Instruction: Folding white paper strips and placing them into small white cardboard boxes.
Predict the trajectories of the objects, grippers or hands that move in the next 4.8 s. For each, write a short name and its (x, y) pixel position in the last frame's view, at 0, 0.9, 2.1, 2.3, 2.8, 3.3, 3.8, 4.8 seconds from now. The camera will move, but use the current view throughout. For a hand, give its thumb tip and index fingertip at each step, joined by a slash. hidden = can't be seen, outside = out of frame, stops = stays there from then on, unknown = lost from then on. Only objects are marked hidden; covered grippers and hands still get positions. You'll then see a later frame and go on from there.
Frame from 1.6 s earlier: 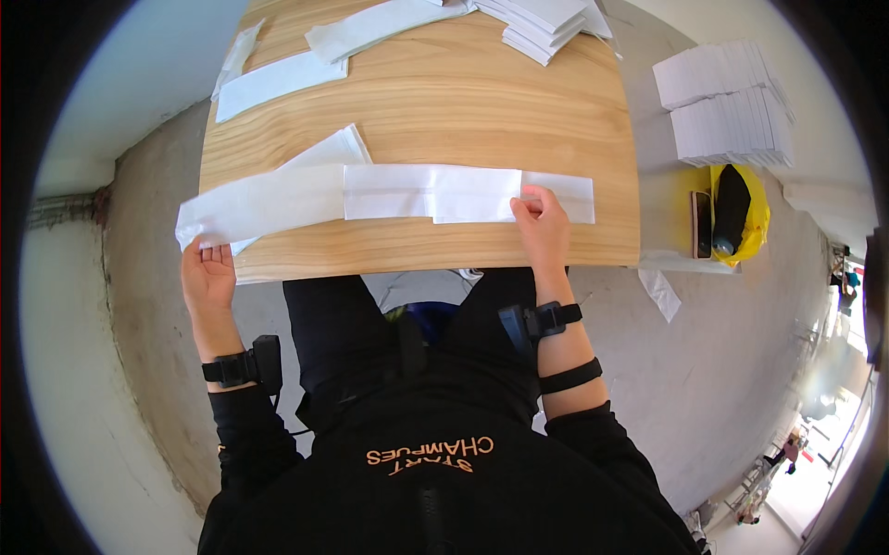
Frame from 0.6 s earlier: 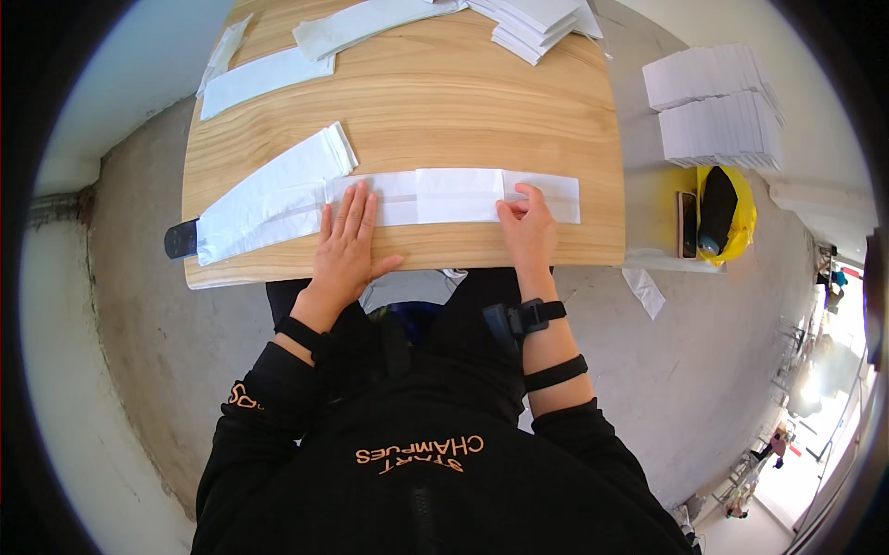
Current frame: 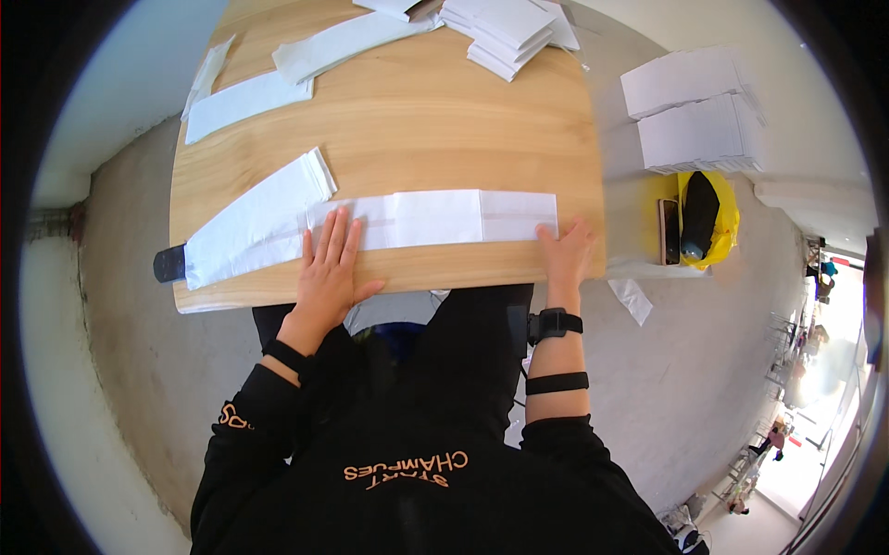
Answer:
white paper strip: (347, 225) (339, 225) (337, 228) (336, 228) (334, 232) (333, 231) (317, 235) (333, 226)
white paper strip: (517, 216) (480, 201) (436, 216) (435, 217) (445, 217) (433, 212) (428, 214) (422, 220)
left hand: (380, 283)/(356, 218) (395, 252)/(384, 210) (397, 229)/(393, 213) (393, 246)/(381, 214) (460, 269)/(435, 200) (449, 254)/(436, 204) (199, 279)/(185, 289) (351, 254)/(327, 219)
right hand: (542, 229)/(573, 220) (467, 219)/(480, 213) (479, 225)/(479, 207) (479, 225)/(478, 206) (486, 224)/(485, 204) (439, 206)/(459, 178) (434, 210)/(456, 177) (353, 242)/(355, 225)

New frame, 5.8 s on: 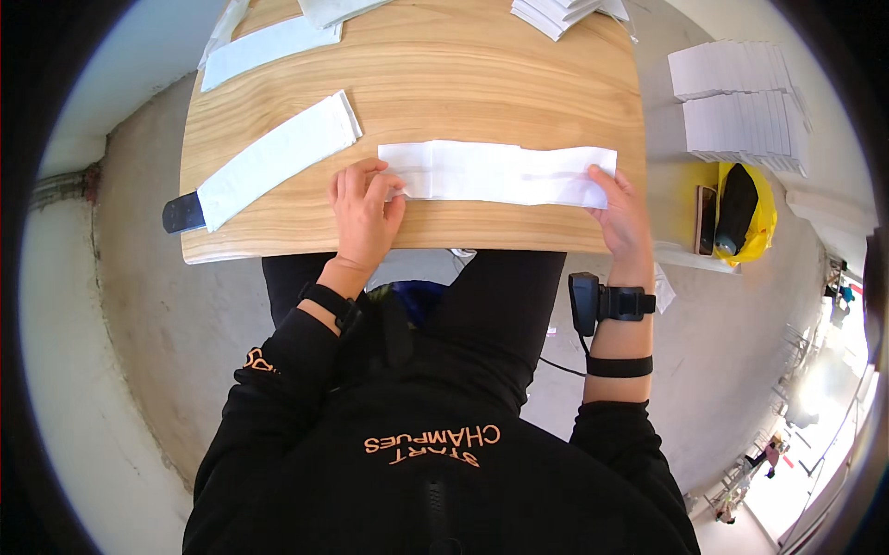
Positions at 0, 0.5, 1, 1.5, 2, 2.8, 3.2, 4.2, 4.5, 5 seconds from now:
white paper strip: (493, 173) (491, 172) (486, 174) (462, 173) (494, 174) stops
left hand: (394, 198)/(397, 186) (394, 198)/(394, 187) (395, 196)/(393, 187) (359, 196)/(353, 189) (449, 191)/(441, 181) (426, 224)/(422, 174) (461, 225)/(445, 158) (442, 214)/(423, 153) (330, 156)/(324, 140) (329, 149)/(325, 147)
right hand: (593, 167)/(583, 161) (582, 173)/(591, 166) (460, 179)/(459, 163) (445, 186)/(449, 151) (487, 157)/(493, 147) (511, 170)/(530, 153) (509, 172)/(527, 154) (514, 195)/(521, 160) (513, 193)/(521, 158) (521, 189)/(533, 160)

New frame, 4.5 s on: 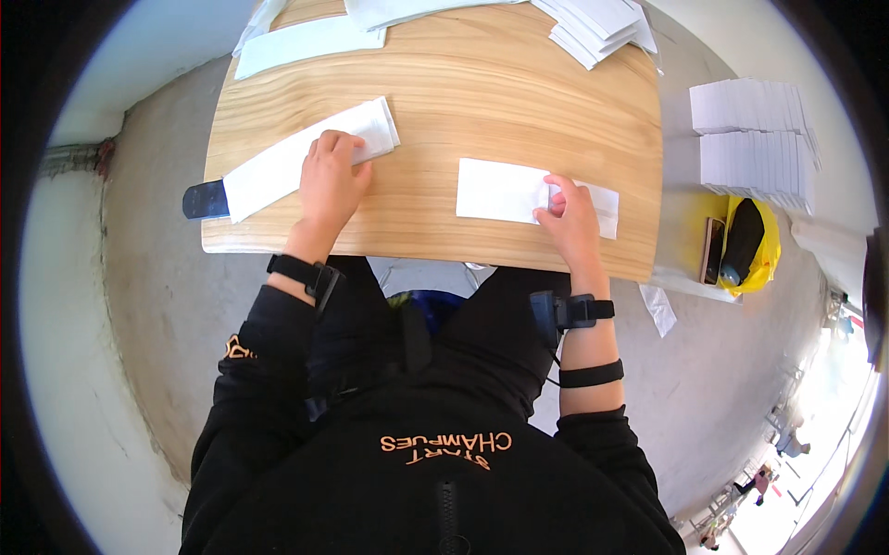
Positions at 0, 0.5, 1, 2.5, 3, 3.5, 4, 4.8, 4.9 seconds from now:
white paper strip: (308, 157) (308, 153) (306, 153) (354, 197) (353, 213) (353, 213) (377, 218) (367, 223) (367, 222)
left hand: (365, 160)/(362, 144) (365, 153)/(361, 150) (359, 148)/(356, 150) (396, 207)/(394, 204) (395, 212)/(394, 208) (390, 211)/(390, 209) (326, 211)/(332, 211) (342, 216)/(347, 215) (342, 216)/(348, 215)
right hand: (538, 214)/(547, 181) (546, 212)/(560, 185) (513, 222)/(522, 196) (441, 217)/(445, 215) (426, 219)/(439, 206) (438, 209)/(443, 209) (454, 213)/(457, 205) (415, 254)/(412, 203) (408, 259)/(405, 206)

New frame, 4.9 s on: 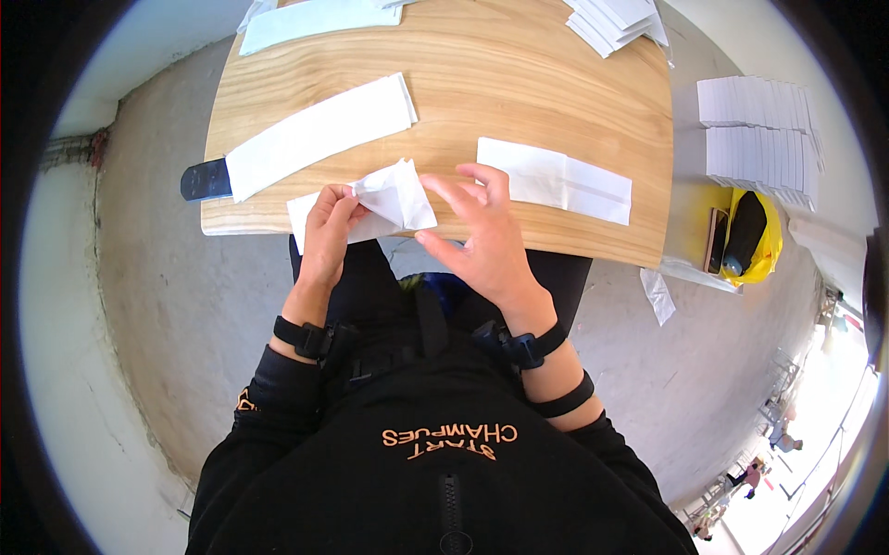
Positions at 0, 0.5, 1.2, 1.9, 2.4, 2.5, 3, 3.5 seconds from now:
white paper strip: (378, 201) (386, 202) (390, 203) (417, 184) (475, 164) (476, 163) (479, 165) (452, 161)
left hand: (352, 195)/(358, 194) (353, 197)/(358, 196) (326, 191)/(339, 186) (359, 174)/(365, 170) (428, 142)/(433, 144) (429, 142)/(434, 143) (430, 140)/(435, 141) (334, 145)/(340, 142)
right hand: (426, 238)/(425, 183) (441, 236)/(448, 210) (460, 215)/(473, 208) (498, 202)/(516, 181) (555, 190)/(572, 176) (554, 190)/(572, 177) (555, 190)/(575, 168) unknown

